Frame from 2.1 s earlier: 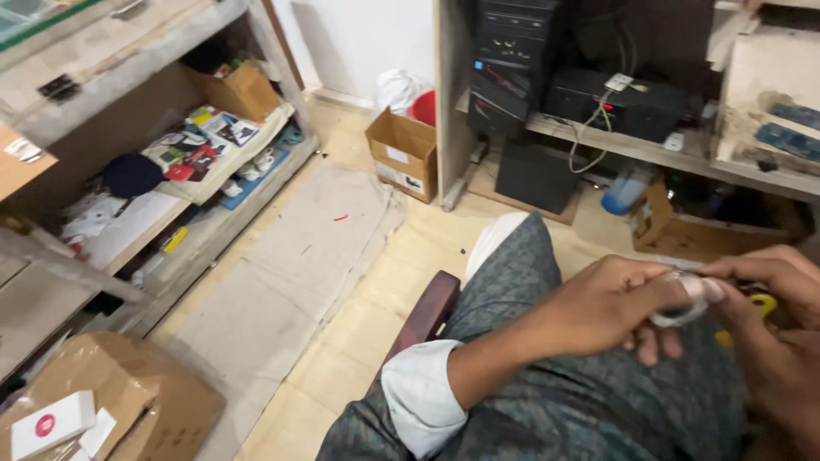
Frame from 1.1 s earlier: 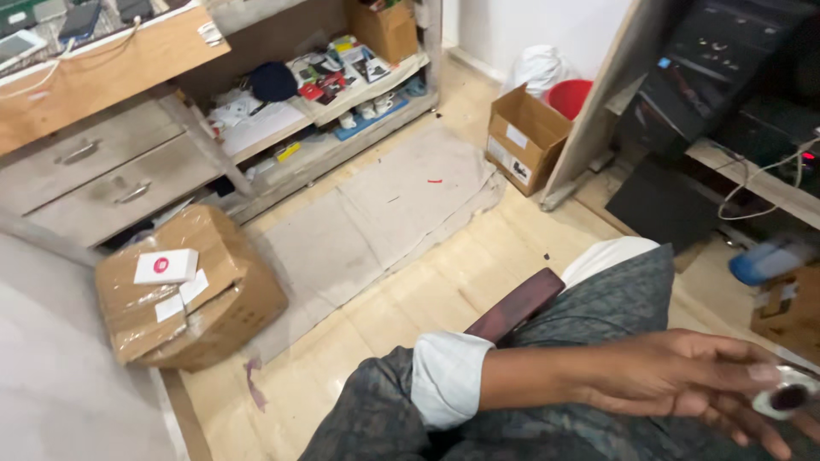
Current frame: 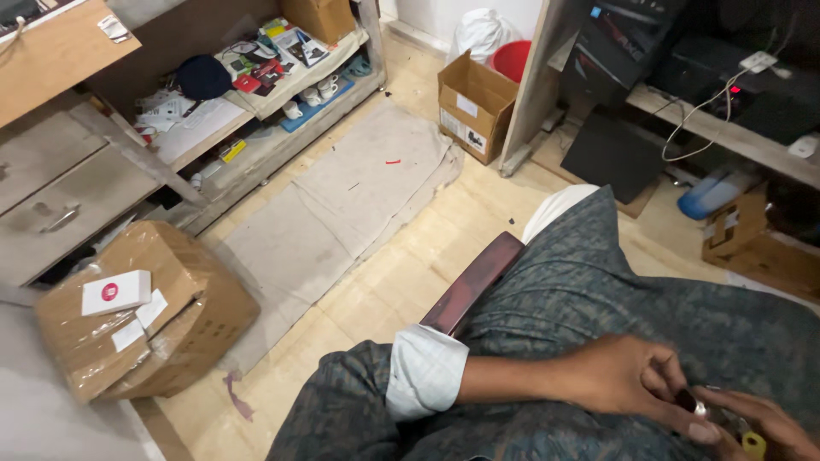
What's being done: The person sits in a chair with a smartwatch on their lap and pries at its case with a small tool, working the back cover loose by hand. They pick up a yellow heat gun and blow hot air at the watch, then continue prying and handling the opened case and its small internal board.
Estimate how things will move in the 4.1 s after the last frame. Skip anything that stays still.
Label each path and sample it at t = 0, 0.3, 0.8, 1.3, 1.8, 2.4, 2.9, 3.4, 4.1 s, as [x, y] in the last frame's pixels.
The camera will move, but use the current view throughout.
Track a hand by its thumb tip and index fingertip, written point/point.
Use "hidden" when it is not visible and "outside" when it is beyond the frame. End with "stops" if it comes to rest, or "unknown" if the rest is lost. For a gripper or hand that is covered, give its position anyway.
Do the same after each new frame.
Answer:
silver smartwatch case: [696, 406] [664, 368] [621, 363] [634, 377] [636, 379] [630, 389] [628, 392] [639, 396] [637, 391]
yellow-handled pry tool: [751, 443] [705, 396] [657, 385] [670, 395] [669, 397] [666, 411] [663, 416] [674, 421] [674, 417]
left hand: [687, 427]/[660, 399] [666, 380]/[649, 360] [618, 378]/[615, 355] [633, 389]/[631, 367] [637, 392]/[635, 370] [626, 406]/[628, 380] [624, 408]/[627, 383] [635, 411]/[638, 390] [632, 402]/[647, 391]
right hand: [711, 418]/[711, 393] [671, 386]/[667, 361] [629, 375]/[631, 353] [641, 392]/[640, 366] [641, 393]/[643, 370] [630, 401]/[640, 376] [627, 405]/[639, 380] [641, 413]/[648, 382] [640, 401]/[655, 374]

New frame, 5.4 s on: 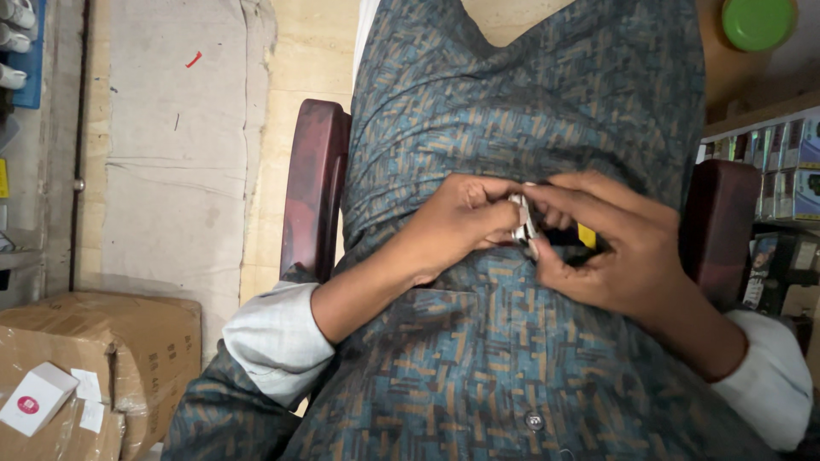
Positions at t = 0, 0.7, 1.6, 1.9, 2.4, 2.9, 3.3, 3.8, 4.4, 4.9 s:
silver smartwatch case: [524, 223] [528, 217] [505, 293] [484, 415] [458, 401] [405, 436] outside [368, 422] [380, 394] [380, 376]
yellow-handled pry tool: [587, 236] hidden hidden outside outside [649, 429] outside [659, 353] [637, 371] [632, 369]
left hand: [525, 211]/[547, 211] [520, 206]/[545, 210] [486, 315]/[577, 215] outside/[575, 300] [377, 407]/[540, 329] [305, 448]/[493, 354] outside/[463, 399] [279, 402]/[461, 367] [297, 368]/[463, 344] [299, 365]/[460, 310]
right hand: [537, 240]/[534, 184] [542, 226]/[544, 187] [549, 318]/[542, 275] [539, 448]/[536, 396] [714, 358]/[624, 271] [711, 338]/[643, 271] [739, 425]/outside [615, 379]/[572, 262] [558, 377]/[532, 278] [677, 335]/[566, 242]

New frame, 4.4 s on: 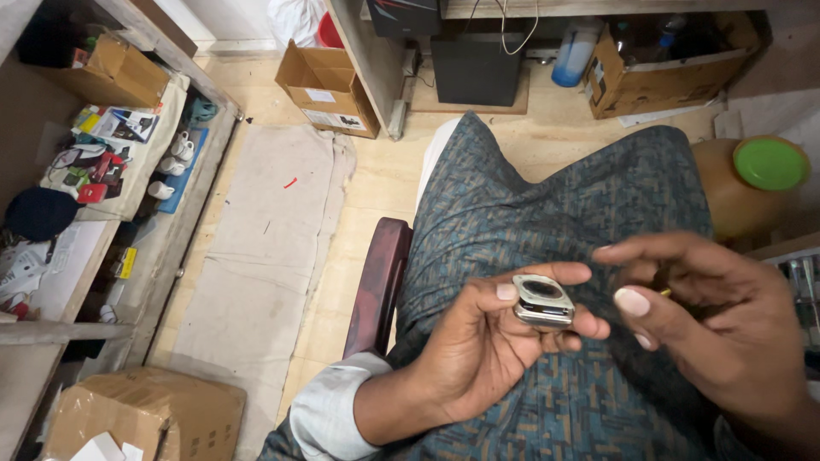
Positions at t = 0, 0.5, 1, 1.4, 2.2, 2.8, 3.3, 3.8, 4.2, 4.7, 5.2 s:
silver smartwatch case: [543, 300] [542, 294] [556, 288] [557, 286] [564, 276] [564, 269] [565, 273] [570, 285] [577, 306] [582, 307] [579, 290]
yellow-handled pry tool: [662, 289] [660, 290] [674, 305] [620, 294] [602, 278] [600, 273] [605, 286] [684, 310] [699, 346] [690, 340] [631, 322]
left hand: [510, 282]/[580, 281] [511, 280]/[576, 268] [524, 275]/[586, 262] [530, 273]/[584, 258] [536, 265]/[587, 254] [540, 264]/[585, 248] [545, 272]/[591, 251] [548, 289]/[594, 270] [548, 309]/[607, 297] [565, 316]/[602, 293] [588, 314]/[585, 257]
right hand: [627, 299]/[609, 254] [675, 268]/[622, 238] [642, 299]/[649, 281] [628, 308]/[629, 290] [623, 294]/[618, 275] [625, 309]/[612, 276] [627, 302]/[624, 279] [641, 328]/[634, 308] [641, 354]/[641, 339] [640, 342]/[648, 332] [643, 324]/[648, 307]

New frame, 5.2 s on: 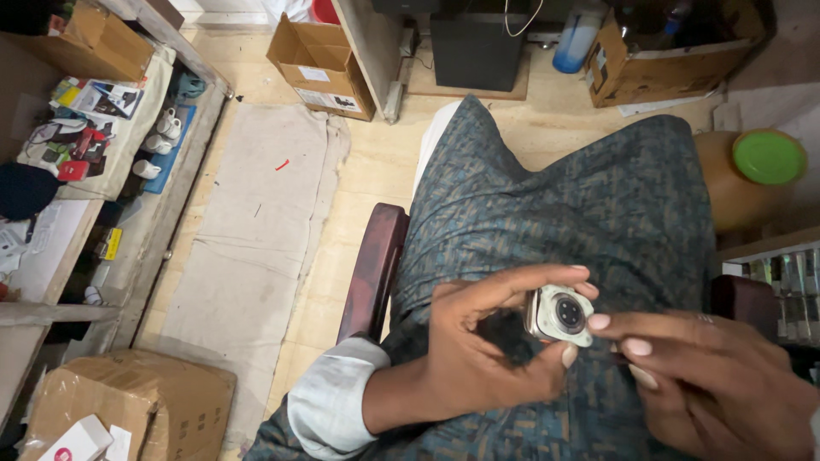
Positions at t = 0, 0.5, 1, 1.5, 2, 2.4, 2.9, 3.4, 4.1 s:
silver smartwatch case: [561, 315] [562, 300] [582, 327] [573, 320] [582, 325] [584, 320] [589, 306] [600, 328] [602, 338]
yellow-handled pry tool: [620, 355] [622, 366] [677, 314] [642, 299] [657, 311] [655, 324] [671, 319] [689, 350] [681, 357]
left hand: [571, 346]/[569, 278] [554, 320]/[568, 233] [570, 329]/[564, 236] [565, 319]/[551, 221] [576, 334]/[565, 237] [588, 342]/[578, 243] [579, 319]/[579, 285] [589, 332]/[593, 301] [593, 341]/[596, 315]
right hand: [634, 357]/[642, 341] [646, 356]/[645, 336] [611, 307]/[608, 253] [603, 291]/[590, 295] [617, 314]/[603, 301] [609, 314]/[606, 311] [623, 320]/[618, 293] [616, 333]/[630, 301] [617, 349]/[630, 312]

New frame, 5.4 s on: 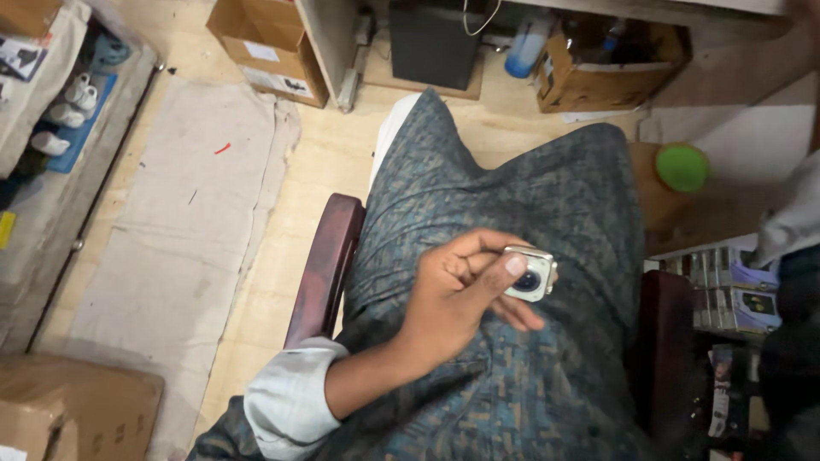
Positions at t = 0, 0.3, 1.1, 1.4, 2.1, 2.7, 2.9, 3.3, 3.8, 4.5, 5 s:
silver smartwatch case: [528, 274] [518, 269] [507, 276] [504, 277] [507, 296] [517, 313] [517, 319] [516, 342] [515, 348] [502, 333] [496, 351]
left hand: [513, 259]/[530, 252] [495, 250]/[525, 254] [491, 290]/[510, 263] [491, 291]/[509, 262] [494, 315]/[507, 290] [488, 328]/[503, 302] [491, 328]/[506, 302] [493, 333]/[507, 312] [491, 332]/[507, 316] [482, 339]/[492, 315] [479, 374]/[489, 337]

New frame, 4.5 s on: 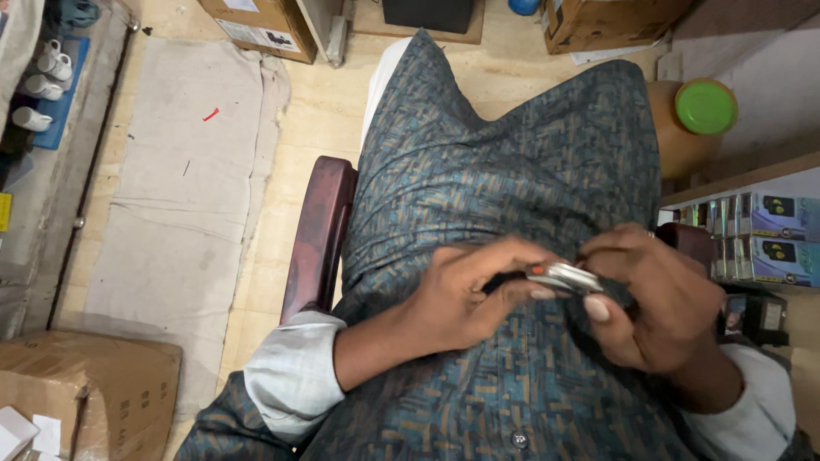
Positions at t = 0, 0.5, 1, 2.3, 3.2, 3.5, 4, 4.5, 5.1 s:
silver smartwatch case: [566, 278] [558, 296] [540, 316] [510, 327] [518, 298] [504, 247] [491, 221] [480, 222] [486, 229]
left hand: [542, 286]/[553, 261] [542, 319]/[551, 283] [528, 324]/[533, 304] [500, 342]/[500, 319] [503, 295]/[514, 283] [490, 253]/[500, 251] [468, 242]/[472, 237] [456, 246]/[460, 245] [463, 256]/[472, 245]
right hand: [587, 282]/[592, 263] [561, 301]/[575, 282] [539, 320]/[550, 302] [517, 328]/[524, 316] [530, 305]/[540, 293] [515, 248]/[527, 246] [496, 198]/[505, 191] [489, 206]/[498, 189] [497, 219]/[490, 202]

